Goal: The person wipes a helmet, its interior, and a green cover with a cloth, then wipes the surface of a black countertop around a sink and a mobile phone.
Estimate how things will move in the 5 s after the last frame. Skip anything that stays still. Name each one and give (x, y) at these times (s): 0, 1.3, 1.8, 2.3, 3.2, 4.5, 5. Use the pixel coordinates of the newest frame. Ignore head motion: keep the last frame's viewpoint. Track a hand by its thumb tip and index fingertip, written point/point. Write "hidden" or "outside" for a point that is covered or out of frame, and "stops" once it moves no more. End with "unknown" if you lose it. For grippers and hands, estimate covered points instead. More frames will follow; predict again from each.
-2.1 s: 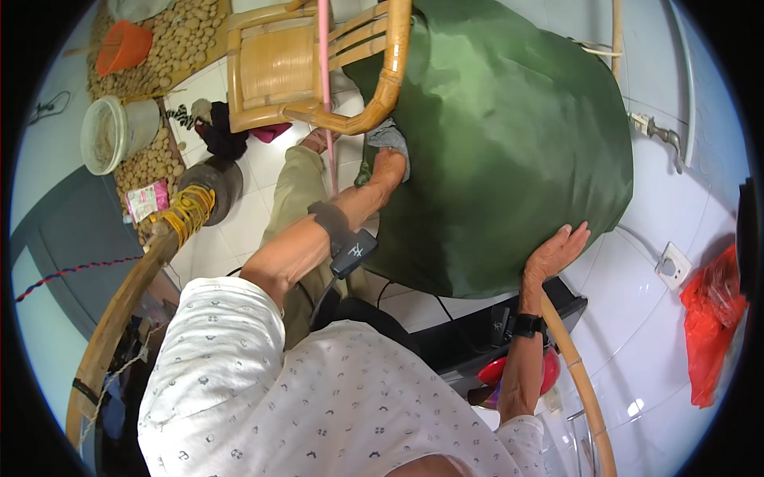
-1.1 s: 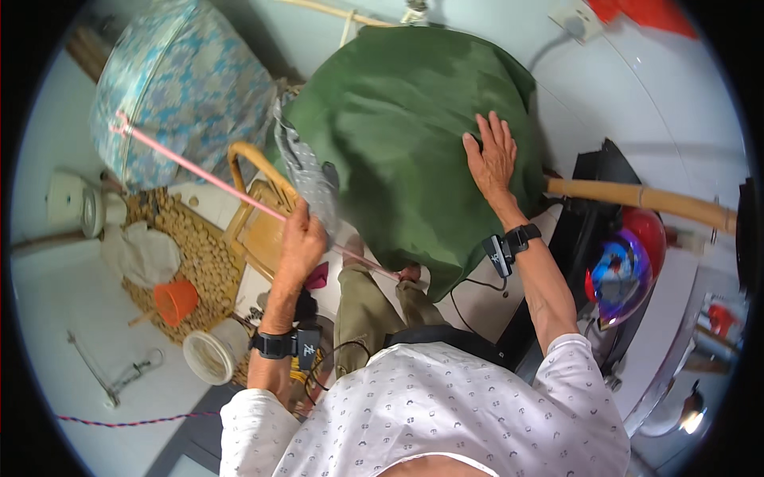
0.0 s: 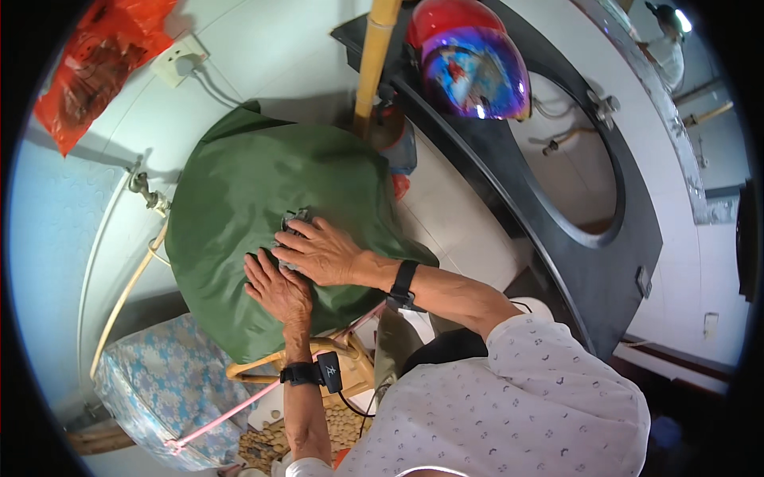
gray cloth: (295, 229) (538, 259) (465, 155) (552, 271) (431, 234) (303, 366) (342, 377)
left hand: (283, 264)/(259, 251) (271, 266)/(249, 253) (272, 265)/(251, 251) (275, 264)/(252, 251) (283, 256)/(261, 248) (288, 367)/(288, 350) (323, 377)/(326, 365)
right hand: (299, 263)/(281, 250) (537, 269)/(532, 244) (468, 177)/(455, 152) (546, 281)/(551, 254) (420, 220)/(415, 205) (289, 294)/(264, 287) (293, 297)/(270, 290)

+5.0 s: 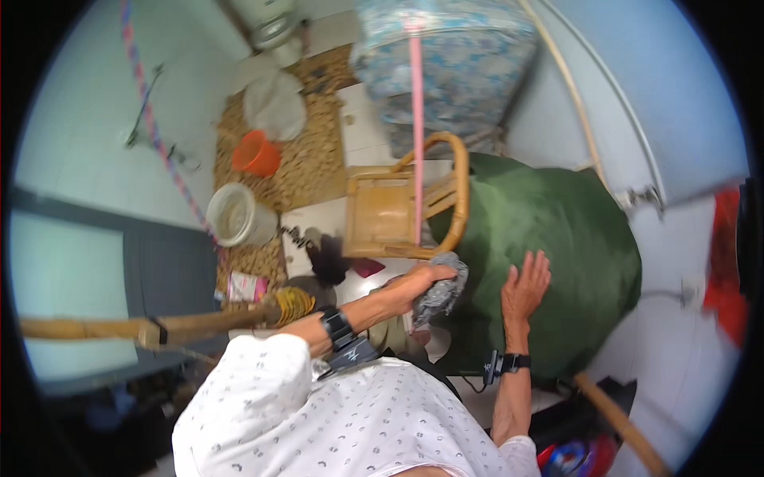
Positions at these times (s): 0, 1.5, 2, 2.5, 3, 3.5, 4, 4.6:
gray cloth: (442, 287) outside outside outside outside outside outside outside
left hand: (455, 273)/(459, 278) (432, 475)/outside (434, 474)/outside outside outside outside outside outside
right hand: (513, 269)/(530, 254) outside outside (310, 467)/outside (294, 463)/outside outside outside outside

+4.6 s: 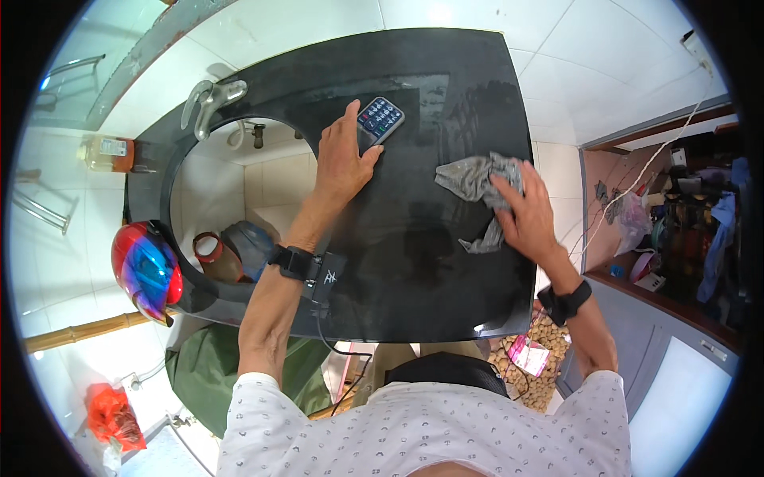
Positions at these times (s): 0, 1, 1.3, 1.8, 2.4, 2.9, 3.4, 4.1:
gray cloth: (485, 188) (471, 107) (468, 106) (472, 124) (475, 135) (466, 138) (470, 61) (397, 62)
keypad mobile phone: (372, 126) (361, 117) (356, 120) (361, 125) (369, 126) (359, 123) stops
left hand: (374, 151)/(354, 104) (374, 137)/(343, 99) (372, 147)/(332, 106) (378, 149)/(339, 105) (359, 133)/(353, 95) (380, 159)/(355, 114) (379, 179)/(367, 139) (379, 182)/(369, 138)
right hand: (503, 210)/(494, 178) (487, 117)/(480, 87) (485, 114)/(478, 86) (486, 144)/(481, 115) (489, 152)/(485, 122) (483, 177)/(476, 147) (476, 65)/(471, 42) (409, 68)/(399, 45)

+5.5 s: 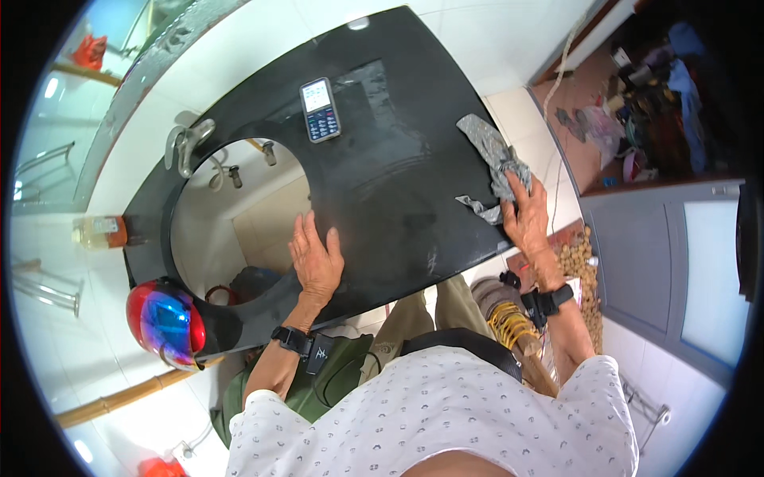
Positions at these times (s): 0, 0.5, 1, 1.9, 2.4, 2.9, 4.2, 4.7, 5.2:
gray cloth: (497, 165) (451, 230) (464, 134) (499, 232) (439, 257) (265, 318) (477, 179) (512, 196) (514, 193)
left hand: (333, 233)/(309, 214) (403, 263)/(391, 222) (473, 136)/(468, 109) (494, 261)/(510, 238) (434, 293)/(446, 267) (278, 319)/(255, 313) (485, 192)/(475, 162) (516, 210)/(521, 182) (519, 201)/(524, 173)
right hand: (507, 201)/(508, 171) (456, 265)/(452, 230) (535, 284)/(540, 272) (528, 325)/(527, 317) (524, 309)/(524, 300) (536, 216)/(534, 204) (517, 239)/(516, 222) (517, 308)/(514, 296) (498, 344)/(498, 336)

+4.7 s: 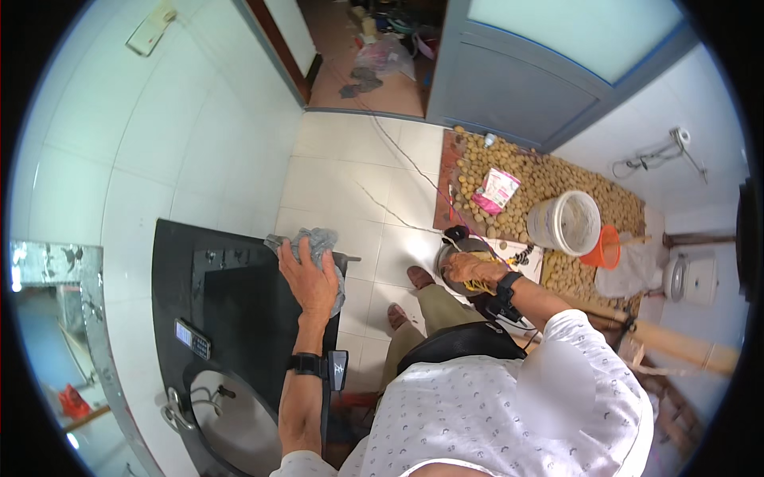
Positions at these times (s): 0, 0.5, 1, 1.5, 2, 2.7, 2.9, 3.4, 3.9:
gray cloth: (313, 253) (315, 246) (314, 242) (307, 231) (312, 249) (503, 335) (542, 387) (528, 432) outside
left hand: (328, 254)/(305, 239) (325, 244)/(302, 227) (320, 246)/(300, 229) (311, 238)/(292, 224) (320, 255)/(305, 235) (508, 335)/(507, 324) (540, 392)/(545, 374) (532, 414)/(546, 404) (561, 409)/(568, 394)
right hand: (448, 274)/(439, 267) (464, 313)/(461, 305) (520, 323)/(522, 311) (526, 345)/(529, 334) (517, 376)/(516, 371) (543, 387)/(539, 364) (551, 396)/(542, 371) (531, 445)/(540, 429) outside

